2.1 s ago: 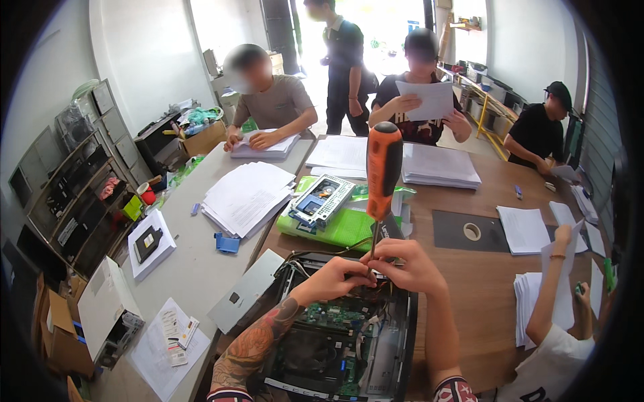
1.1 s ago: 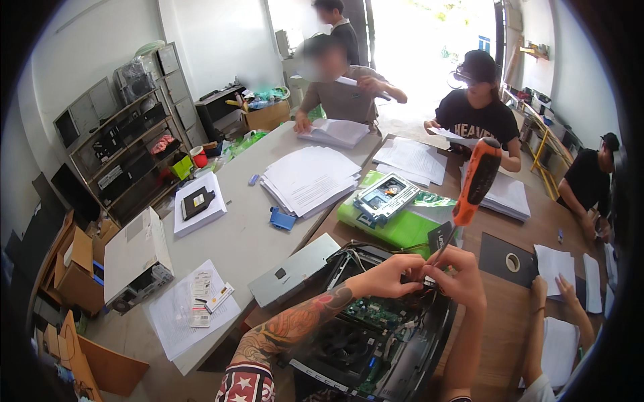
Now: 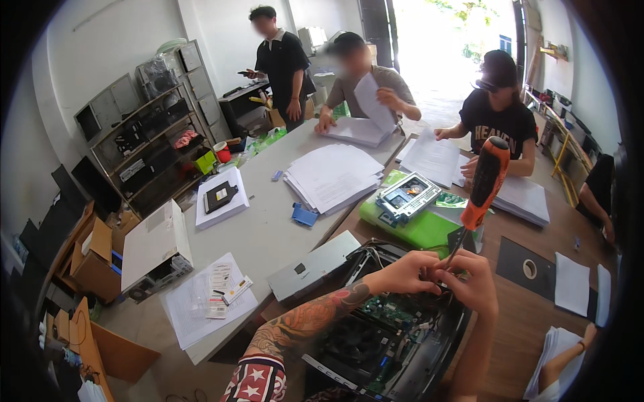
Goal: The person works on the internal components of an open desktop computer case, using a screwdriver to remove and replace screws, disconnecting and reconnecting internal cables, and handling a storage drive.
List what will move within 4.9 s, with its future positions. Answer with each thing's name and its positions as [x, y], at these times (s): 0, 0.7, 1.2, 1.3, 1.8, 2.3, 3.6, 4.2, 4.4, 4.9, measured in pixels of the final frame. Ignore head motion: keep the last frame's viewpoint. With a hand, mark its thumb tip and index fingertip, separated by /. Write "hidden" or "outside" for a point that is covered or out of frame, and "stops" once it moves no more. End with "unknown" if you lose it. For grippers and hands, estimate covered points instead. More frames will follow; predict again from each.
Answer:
orange and black screwdriver: [480, 199] [480, 192] [487, 190] [485, 191] [488, 190] [497, 195] [501, 197] [499, 188] stops
left hand: [436, 289]/[438, 277] [435, 288]/[434, 278] [430, 283]/[439, 283] [427, 282]/[438, 283] [437, 287]/[439, 277] [434, 286]/[439, 278] [437, 289]/[436, 279] [437, 273]/[438, 268] [437, 268]/[438, 265] [432, 272]/[431, 270]
right hand: [440, 274]/[441, 267] [445, 269]/[445, 263] [447, 265]/[447, 263] [446, 266]/[445, 264] [448, 268]/[450, 268] [446, 271]/[459, 271] [445, 270]/[454, 267] [453, 267]/[453, 267] [453, 266]/[454, 266] [451, 269]/[446, 265]

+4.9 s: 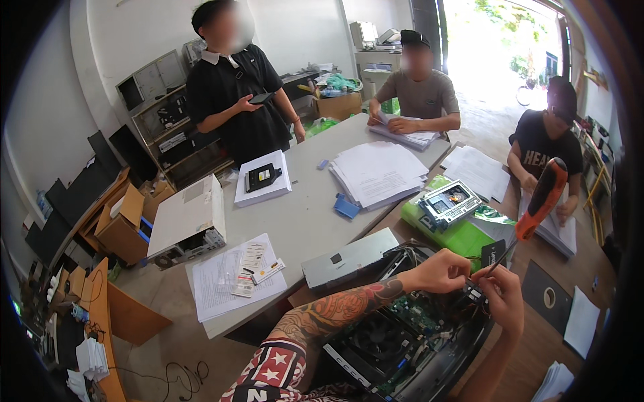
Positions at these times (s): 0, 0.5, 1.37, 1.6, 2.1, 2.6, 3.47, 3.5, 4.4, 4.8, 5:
orange and black screwdriver: [536, 210] [519, 218] [539, 220] [532, 211] [521, 201] [516, 215] [514, 207] [516, 208] [517, 207] [508, 208] [509, 215]
left hand: [463, 281]/[462, 279] [455, 278]/[448, 276] [458, 282]/[451, 280] [460, 284]/[458, 280] [460, 283]/[463, 279] [450, 298]/[461, 296] [460, 298]/[467, 289] [460, 299]/[467, 290] [462, 301]/[475, 282] [460, 304]/[474, 282] [463, 305]/[471, 288]
right hand: [481, 281]/[477, 277] [469, 282]/[479, 282] [478, 285]/[479, 281] [477, 282]/[474, 278] [474, 278]/[471, 274] [466, 282]/[479, 282] [471, 281]/[475, 277] [470, 280]/[477, 278] [473, 278]/[475, 272] [478, 278]/[475, 267] [480, 279]/[475, 267]

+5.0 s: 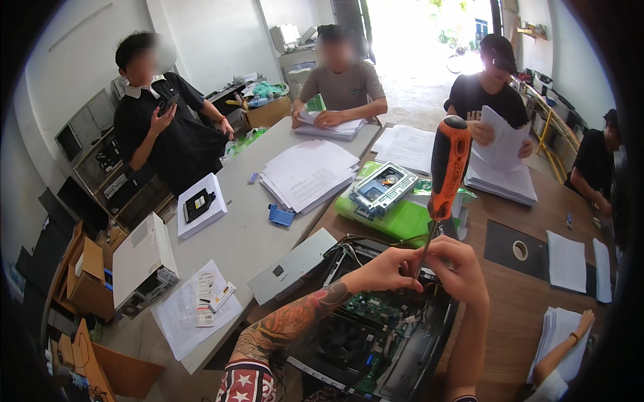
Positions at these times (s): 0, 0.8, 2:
orange and black screwdriver: [445, 187] [461, 189] [461, 182]
left hand: [421, 287]/[426, 268] [421, 284]/[426, 278] [416, 285]/[420, 281]

